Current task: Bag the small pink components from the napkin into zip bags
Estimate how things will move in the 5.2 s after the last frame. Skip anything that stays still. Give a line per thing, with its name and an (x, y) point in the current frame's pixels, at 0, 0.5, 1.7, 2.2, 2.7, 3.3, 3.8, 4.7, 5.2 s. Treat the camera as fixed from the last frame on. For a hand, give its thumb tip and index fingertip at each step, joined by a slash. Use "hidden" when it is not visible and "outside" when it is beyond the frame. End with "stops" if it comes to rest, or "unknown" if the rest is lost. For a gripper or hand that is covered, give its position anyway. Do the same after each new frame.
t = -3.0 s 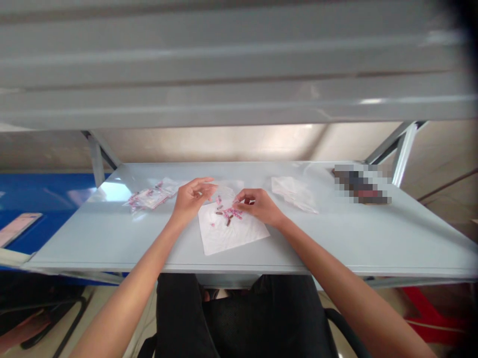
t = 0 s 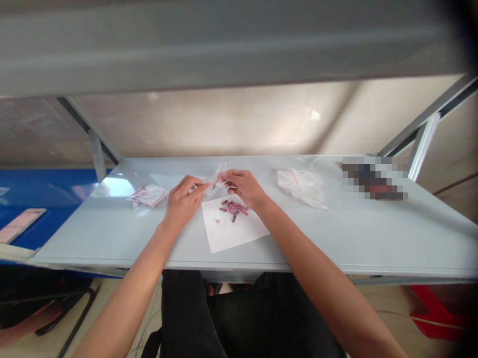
clear zip bag: (215, 179) (213, 186) (212, 193) (210, 188) (204, 184) (224, 193) (229, 191) (256, 173) (289, 184)
clear zip bag: hidden hidden hidden hidden hidden hidden hidden (152, 198) (191, 194)
left hand: (198, 189)/(208, 188) (212, 193)/(212, 191) (210, 196)/(213, 202) (210, 195)/(211, 200) (201, 183)/(197, 174) (213, 193)/(211, 186) (218, 197)/(217, 187) (211, 192)/(211, 187) (197, 190)/(197, 192)
right hand: (219, 174)/(220, 181) (216, 185)/(216, 189) (218, 194)/(219, 200) (218, 188)/(218, 182) unknown

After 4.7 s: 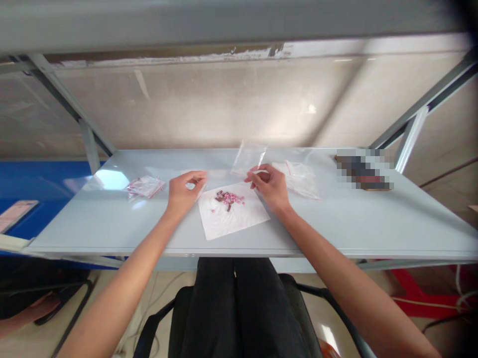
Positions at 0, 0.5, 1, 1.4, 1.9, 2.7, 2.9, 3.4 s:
clear zip bag: (250, 161) (282, 172) stops
clear zip bag: (146, 185) (186, 182) (212, 170) (221, 172) (218, 176) (216, 170) (216, 176) (229, 176)
left hand: (206, 179)/(206, 175) (192, 178)/(193, 180) (213, 166)/(212, 162) (220, 178)/(221, 180) (214, 180)/(214, 185) (208, 167)/(208, 162) (210, 172)/(210, 166) (219, 172)/(220, 166)
right hand: (251, 173)/(253, 172) (271, 161)/(274, 166) (220, 171)/(223, 177) (220, 173)/(225, 183) (221, 178)/(223, 186) (227, 171)/(220, 166) (235, 176)/(230, 175) (239, 187)/(242, 193)

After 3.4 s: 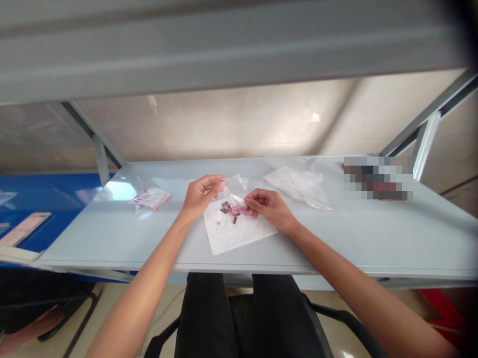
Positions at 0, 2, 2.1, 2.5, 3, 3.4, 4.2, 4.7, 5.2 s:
clear zip bag: (235, 190) (297, 186) stops
clear zip bag: (152, 197) (155, 199) (159, 199) (217, 185) (226, 183) (228, 182) (225, 184) (220, 181) (219, 200)
left hand: (225, 185)/(226, 179) (159, 201)/(161, 198) (156, 196)/(159, 192) (216, 181)/(216, 171) (226, 184)/(224, 173) (229, 187)/(229, 186) (220, 186)/(220, 191) (218, 179)/(215, 176) (218, 198)/(214, 193)
right hand: (246, 201)/(248, 206) (321, 186)/(341, 172) (308, 188)/(315, 179) (220, 177)/(222, 190) (228, 179)/(228, 187) (227, 179)/(231, 189) (236, 185)/(236, 183) (234, 177)/(233, 184) (232, 205)/(235, 192)

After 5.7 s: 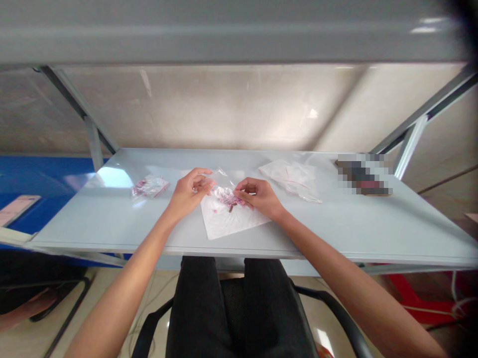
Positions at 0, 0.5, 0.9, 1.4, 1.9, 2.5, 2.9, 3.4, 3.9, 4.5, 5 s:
clear zip bag: (222, 186) (226, 182) (241, 167) (290, 178) (290, 178) (290, 178) (290, 178) (290, 178) (290, 178) hidden hidden
clear zip bag: (150, 186) (150, 186) (150, 186) (188, 180) (222, 174) (226, 172) (225, 166) (222, 185) (228, 182) (282, 173) (294, 179)
clear zip bag: hidden hidden hidden hidden (154, 189) (154, 189) (154, 189) (154, 189) (154, 189) (162, 185) (209, 171)
left hand: (214, 184)/(213, 177) (217, 189)/(217, 184) (203, 187)/(205, 183) unknown
right hand: (234, 193)/(237, 194) (239, 192)/(243, 195) (253, 182)/(256, 184) (308, 171)/(309, 172) (220, 169)/(219, 164) (231, 173)/(234, 173) (233, 165)/(236, 154) (234, 192)/(235, 191) (240, 196)/(243, 196) (286, 172)/(293, 170) (236, 168)/(241, 179)

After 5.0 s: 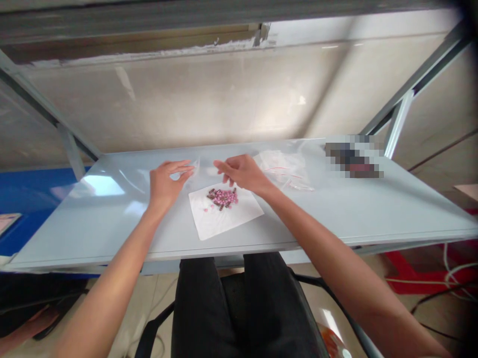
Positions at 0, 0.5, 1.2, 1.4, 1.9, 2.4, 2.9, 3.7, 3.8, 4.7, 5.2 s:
clear zip bag: (190, 171) (210, 172) (214, 176) (214, 178) (212, 174) (211, 168) (221, 188) (221, 182) (221, 182) (279, 180) (275, 167)
left hand: (192, 172)/(191, 165) (213, 172)/(211, 168) (216, 178)/(217, 177) (217, 180)/(217, 181) (209, 174)/(210, 177) (205, 168)/(205, 168) (213, 180)/(213, 178) (217, 189)/(215, 184) (216, 189)/(214, 183) (192, 213)/(194, 198) (199, 216)/(205, 202)
right hand: (218, 165)/(227, 176) (209, 168)/(214, 177) (216, 171)/(219, 179) (219, 174)/(218, 183) (216, 177)/(217, 173) (222, 169)/(217, 163) (230, 191)/(234, 189) (229, 191)/(236, 191) (228, 190)/(235, 191) (277, 166)/(282, 154) (277, 182)/(271, 166)

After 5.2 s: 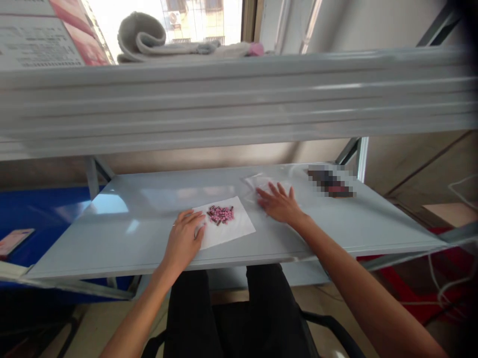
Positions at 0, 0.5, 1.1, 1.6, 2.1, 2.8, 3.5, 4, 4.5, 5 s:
clear zip bag: (263, 189) (271, 191) (217, 202) (208, 190) (200, 199) (205, 197) (207, 200) stops
left hand: (204, 227)/(208, 216) (206, 225)/(206, 205) (216, 199)/(213, 197) (208, 184)/(206, 183) (204, 192)/(206, 188) (207, 191)/(208, 187) (212, 195)/(212, 193) (210, 193)/(210, 187) (214, 197)/(215, 194) (210, 193)/(211, 192)
right hand: (266, 201)/(261, 188) (270, 192)/(271, 182) (217, 193)/(210, 187) (216, 188)/(218, 190) (233, 204)/(230, 206) (221, 194)/(215, 193) (220, 197)/(220, 197) (232, 211)/(230, 210) (221, 199)/(220, 199) (230, 216)/(230, 214)

